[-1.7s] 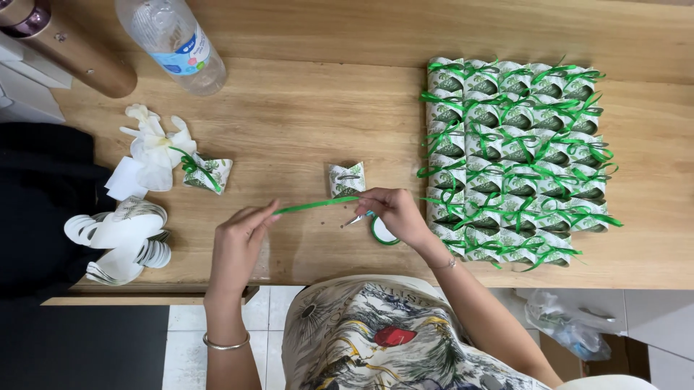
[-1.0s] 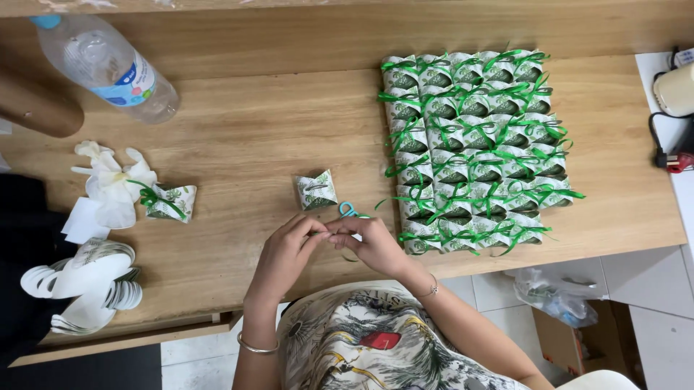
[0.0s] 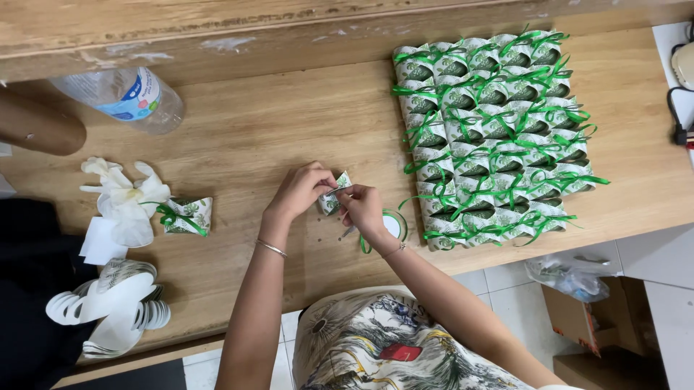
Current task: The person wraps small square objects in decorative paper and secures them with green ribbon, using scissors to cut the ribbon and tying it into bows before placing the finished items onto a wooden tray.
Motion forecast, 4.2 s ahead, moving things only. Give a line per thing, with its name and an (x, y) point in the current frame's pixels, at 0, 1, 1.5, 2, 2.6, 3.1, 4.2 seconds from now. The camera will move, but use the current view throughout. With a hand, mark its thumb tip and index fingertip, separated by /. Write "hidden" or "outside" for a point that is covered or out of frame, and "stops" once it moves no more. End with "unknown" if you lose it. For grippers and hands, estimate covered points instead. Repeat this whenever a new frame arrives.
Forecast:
leaf-patterned paper gift box: (334, 194) (325, 211) (325, 211) (325, 211) (325, 211) (325, 211) (336, 215)
cut length of green ribbon: (337, 191) (321, 197) (329, 229) (333, 224) (336, 226) (331, 233) (337, 221)
left hand: (330, 189)/(334, 181) (306, 165)/(296, 162) (347, 280)/(334, 270) (323, 213)/(327, 209) (331, 214)/(330, 229) (326, 215)/(324, 217) (328, 228)/(330, 220)
right hand: (339, 192)/(337, 197) (334, 211)/(334, 207) (330, 216)/(321, 217) (335, 222)/(328, 226) (334, 238)/(332, 244) (338, 242)/(336, 244) (342, 226)/(343, 218)

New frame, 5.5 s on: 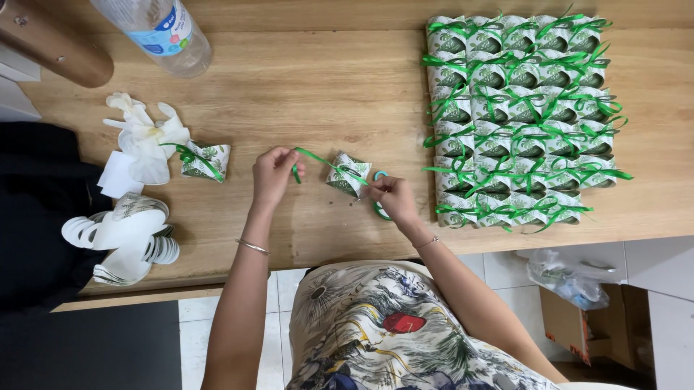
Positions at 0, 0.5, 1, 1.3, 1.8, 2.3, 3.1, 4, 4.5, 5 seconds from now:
leaf-patterned paper gift box: (348, 174) (348, 174) (351, 170) (352, 169) (350, 169) (355, 167) (339, 163) (337, 171) (336, 171) (339, 181)
cut length of green ribbon: (335, 167) (335, 164) (339, 168) (351, 171) (352, 176) (354, 180) (339, 170) (328, 156) (325, 160) (332, 165)
left hand: (296, 150)/(299, 156) (286, 148)/(289, 152) (286, 168)/(289, 174) (335, 185)/(330, 151) (329, 191)/(335, 195) (338, 192)/(358, 197) (330, 170)/(330, 165) (331, 164)/(327, 154) (323, 169)/(318, 159) (332, 172)/(305, 143)
right hand: (366, 189)/(367, 191) (383, 188)/(382, 190) (390, 186)/(393, 188) (360, 194)/(372, 178) (365, 184)/(371, 181) (371, 182)/(366, 185) (356, 169)/(356, 167) (336, 153)/(328, 146) (334, 158)/(329, 152) (334, 161)/(327, 158)

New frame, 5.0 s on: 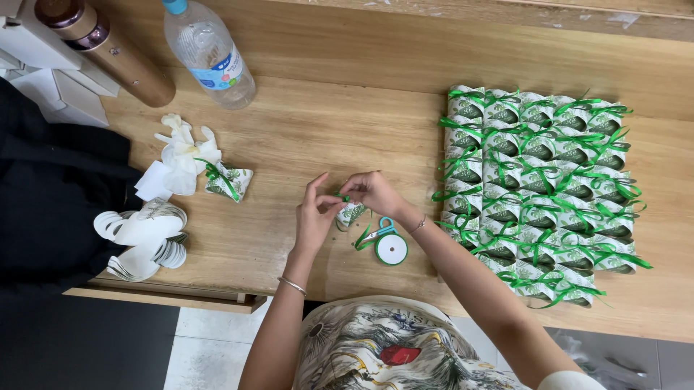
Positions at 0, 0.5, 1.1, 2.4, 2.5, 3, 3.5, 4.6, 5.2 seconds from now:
leaf-patterned paper gift box: (349, 212) (350, 212) (349, 211) (341, 210) (341, 209) (341, 209) (336, 205) stops
cut length of green ribbon: (346, 198) (344, 200) (343, 197) (340, 211) (339, 210) (337, 206) stops
left hand: (344, 203)/(324, 174) (345, 204)/(338, 196) (341, 203)/(334, 204) (332, 205)/(333, 200) (329, 205)/(330, 201) (332, 209)/(331, 202) (333, 224)/(329, 219) (335, 222)/(334, 218) (343, 222)/(333, 218)

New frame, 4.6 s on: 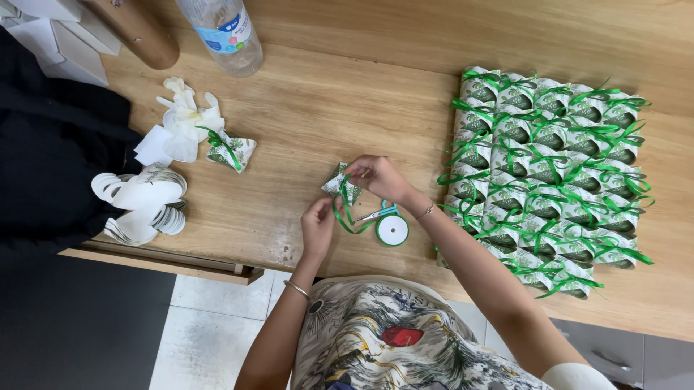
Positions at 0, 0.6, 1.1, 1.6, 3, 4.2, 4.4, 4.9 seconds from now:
left hand: (338, 204)/(337, 199) (347, 204)/(336, 199) (333, 196)/(332, 195) (326, 191)/(329, 197) (328, 194)/(329, 196) (331, 193)/(328, 195) (335, 193)/(327, 185) (333, 211)/(325, 207)

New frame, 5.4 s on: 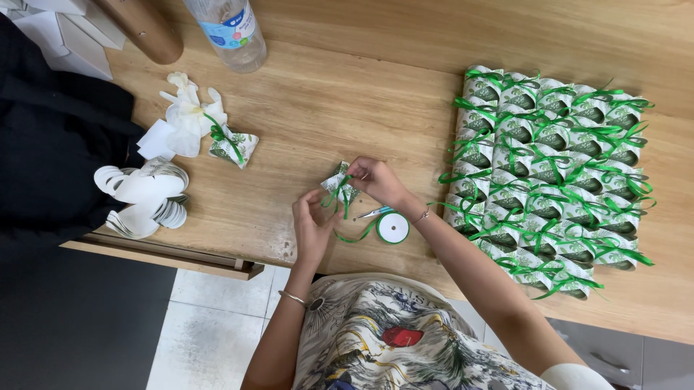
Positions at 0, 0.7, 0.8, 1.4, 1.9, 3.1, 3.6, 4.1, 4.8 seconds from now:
leaf-patterned paper gift box: (340, 185) (340, 184) (342, 182) (341, 180) (342, 174) (334, 164) stops
cut length of green ribbon: (340, 187) (340, 186) (338, 186) (336, 178) (334, 175) (327, 168) (326, 166) (327, 170) (332, 171)
small blue-handled scissors: (378, 211) (378, 211) (378, 211) (378, 211) (378, 211) (380, 191) (369, 207) stops
left hand: (342, 212)/(316, 190) (336, 201)/(331, 196) (333, 205)/(321, 189) (332, 184)/(327, 181) (326, 179)/(323, 172) (323, 204)/(326, 200) (319, 173)/(307, 157) (317, 181)/(315, 175) (316, 178)/(315, 174)
right hand: (350, 182)/(348, 176) (349, 179)/(346, 168) (359, 176)/(353, 162) (348, 171)/(346, 167) (368, 172)/(364, 161) (391, 197)/(401, 190) (343, 185)/(353, 182) (343, 178)/(346, 182) (355, 171)/(351, 177)

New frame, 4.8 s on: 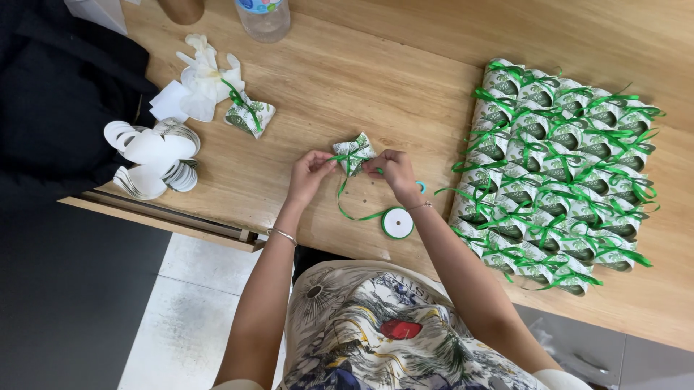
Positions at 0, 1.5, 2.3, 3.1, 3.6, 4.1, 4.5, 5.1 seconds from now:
cut length of green ribbon: (349, 157) (342, 155) (338, 156) stops
small blue-handled scissors: (418, 186) (418, 186) (418, 186) (398, 181) (392, 184) (397, 184) (402, 185) (395, 184)
left hand: (334, 163)/(333, 159) (308, 148)/(319, 158) (328, 160)/(322, 159) (335, 189)/(327, 180) (330, 172)/(315, 161) (336, 155)/(329, 153) (333, 152)/(329, 151) (315, 172)/(307, 165)
right hand: (374, 159)/(370, 164) (355, 151)/(352, 144) (354, 152)/(350, 146) (405, 167)/(409, 163) (394, 176)/(401, 169) (358, 163)/(366, 163) (361, 164)/(366, 165) (398, 177)/(401, 172)

